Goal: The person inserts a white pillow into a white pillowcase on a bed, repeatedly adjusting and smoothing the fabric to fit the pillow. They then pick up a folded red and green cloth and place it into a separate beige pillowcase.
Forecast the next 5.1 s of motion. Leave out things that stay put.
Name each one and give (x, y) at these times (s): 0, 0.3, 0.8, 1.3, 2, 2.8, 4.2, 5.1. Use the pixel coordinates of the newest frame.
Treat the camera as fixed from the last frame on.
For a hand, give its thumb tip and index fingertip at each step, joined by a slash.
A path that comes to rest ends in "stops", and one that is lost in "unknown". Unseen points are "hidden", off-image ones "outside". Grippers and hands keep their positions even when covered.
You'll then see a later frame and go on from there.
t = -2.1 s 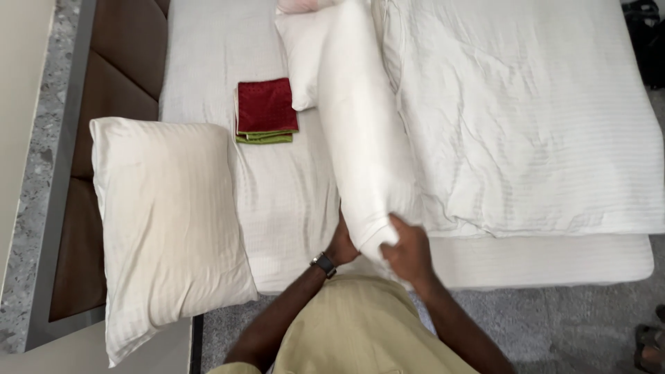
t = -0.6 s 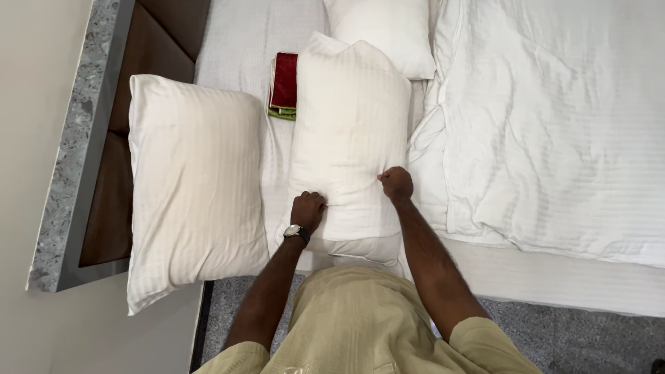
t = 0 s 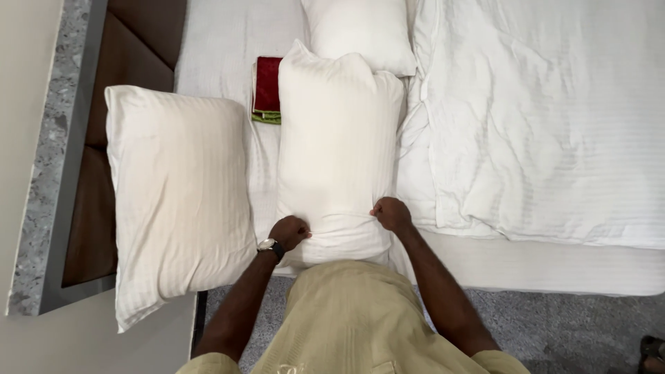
white pillow in striped pillowcase: (338, 156) (341, 158) (336, 157) (331, 156) (336, 134) (395, 124) (385, 129) (408, 130)
left hand: (311, 235)/(305, 234) (307, 250)/(302, 249) (307, 270)/(302, 254) (308, 271)/(303, 234) (359, 218)/(337, 177) (328, 230)/(330, 220) (354, 254)/(347, 244) (376, 201)/(370, 205)
right hand: (378, 211)/(376, 213) (372, 230)/(377, 232) (372, 243)/(371, 241) (367, 250)/(371, 236) (374, 216)/(370, 213) (322, 231)/(317, 206) (382, 218)/(383, 213) (383, 200)/(380, 197)

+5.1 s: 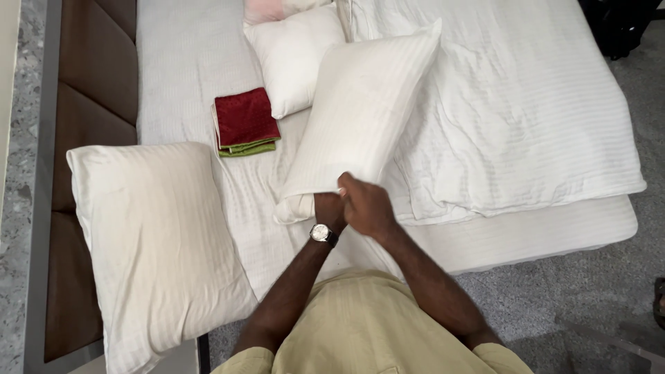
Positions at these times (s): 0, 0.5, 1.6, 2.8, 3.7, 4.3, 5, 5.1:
white pillow in striped pillowcase: (359, 123) (367, 126) (322, 148) (322, 148) (315, 156) (316, 156) (275, 124) (274, 117)
left hand: (349, 198)/(345, 204) (315, 180)/(315, 174) (339, 253)/(326, 242) (317, 239)/(314, 252) (305, 251)/(296, 265) (298, 244)/(296, 260) (337, 209)/(324, 198) (327, 207)/(310, 194)
right hand: (347, 191)/(343, 189) (310, 224)/(310, 215) (318, 240)/(324, 243) (358, 255)/(360, 248) (356, 246)/(362, 242) (349, 242)/(362, 250) (302, 203)/(307, 203) (312, 201)/(311, 185)

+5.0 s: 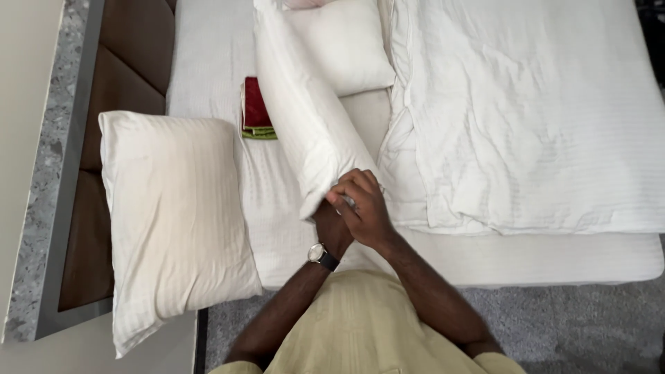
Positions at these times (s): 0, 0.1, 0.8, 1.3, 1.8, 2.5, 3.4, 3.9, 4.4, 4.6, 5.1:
white pillow in striped pillowcase: (312, 114) (312, 107) (319, 119) (293, 136) (270, 166) (287, 160) (375, 134) (397, 145) (382, 148) (382, 153) (364, 150)
left hand: (360, 207)/(348, 194) (350, 203)/(335, 189) (356, 209)/(337, 189) (323, 228)/(313, 220) (302, 256)/(299, 258) (324, 262)/(323, 235) (373, 231)/(366, 201) (396, 228)/(396, 217) (358, 253)/(356, 252) (346, 259)/(345, 255) (337, 270)/(323, 229)
right hand: (329, 196)/(333, 197) (340, 195)/(340, 180) (372, 179)/(371, 171) (306, 238)/(307, 237) (345, 231)/(349, 202) (360, 155)/(354, 168) (383, 205)/(394, 217) (397, 206)/(396, 207) (434, 148)/(440, 144) (423, 116)/(435, 109) (388, 124)/(397, 133)

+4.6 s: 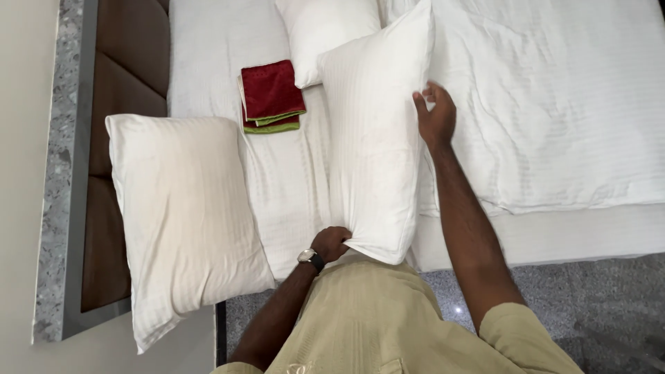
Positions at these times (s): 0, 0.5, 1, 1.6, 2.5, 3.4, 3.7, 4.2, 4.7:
white pillow in striped pillowcase: (377, 135) (358, 133) (361, 142) (375, 138) (382, 141) (383, 144) (415, 115) (345, 118) (349, 129)
left hand: (349, 244)/(348, 240) (340, 255)/(323, 216) (380, 223)/(341, 179) (381, 203)/(350, 183) (374, 209)/(365, 219) (368, 214)/(361, 228) (359, 206)/(356, 216) (292, 190)/(279, 192) (301, 206)/(282, 207)
right hand: (414, 93)/(426, 85) (380, 105)/(390, 113) (366, 180)/(377, 184) (390, 226)/(397, 217) (390, 179)/(417, 168) (394, 152)/(396, 155) (406, 155)/(407, 165) (345, 237)/(341, 219) (377, 211)/(395, 196)

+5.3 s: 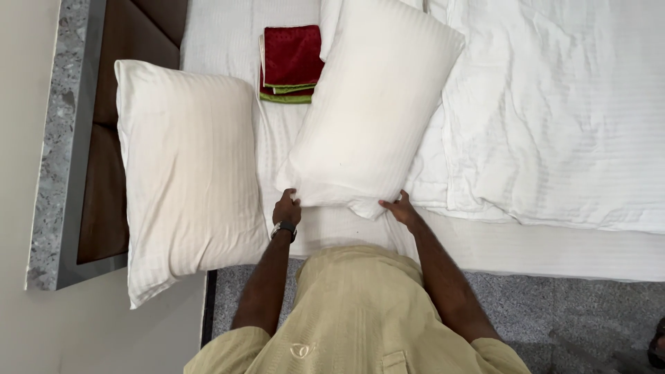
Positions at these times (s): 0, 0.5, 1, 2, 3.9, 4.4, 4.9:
white pillow in striped pillowcase: (371, 106) (390, 102) (398, 98) (248, 59) hidden (246, 48) (221, 60)
left hand: (297, 198)/(293, 189) (334, 152)/(312, 138) (338, 142)/(305, 116) (196, 3)/outside (311, 125)/(282, 95) (313, 133)/(286, 105) (315, 133)/(288, 104)
right hand: (377, 202)/(402, 190) (401, 160)/(416, 166) (391, 138)/(402, 148) (282, 47)/(295, 37) unknown

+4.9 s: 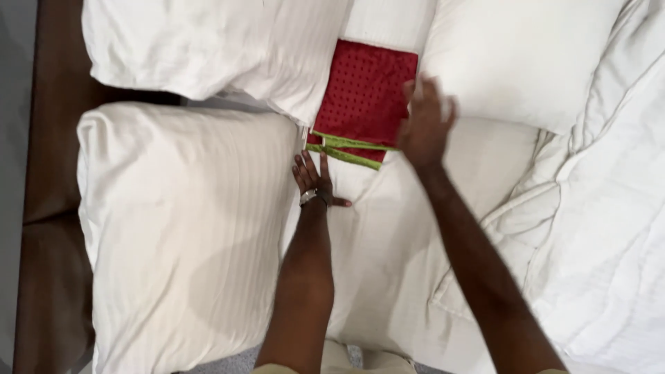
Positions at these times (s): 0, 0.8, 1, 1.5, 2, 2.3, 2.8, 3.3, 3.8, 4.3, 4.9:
red and green cushion cover: (366, 93) (323, 266) (338, 260) (338, 260) (342, 344) outside outside outside outside outside outside
small square white cushion: (514, 52) (514, 52) (514, 52) (510, 127) outside stops
left hand: (350, 206)/(319, 152) (327, 270)/(312, 241) (333, 276)/(318, 250) (341, 263)/(316, 237) (330, 303)/(319, 287) outside outside outside outside outside outside
right hand: (397, 114)/(403, 84) (371, 200)/(375, 192) (385, 163)/(390, 145) (459, 121)/(457, 119) outside outside outside outside outside outside outside

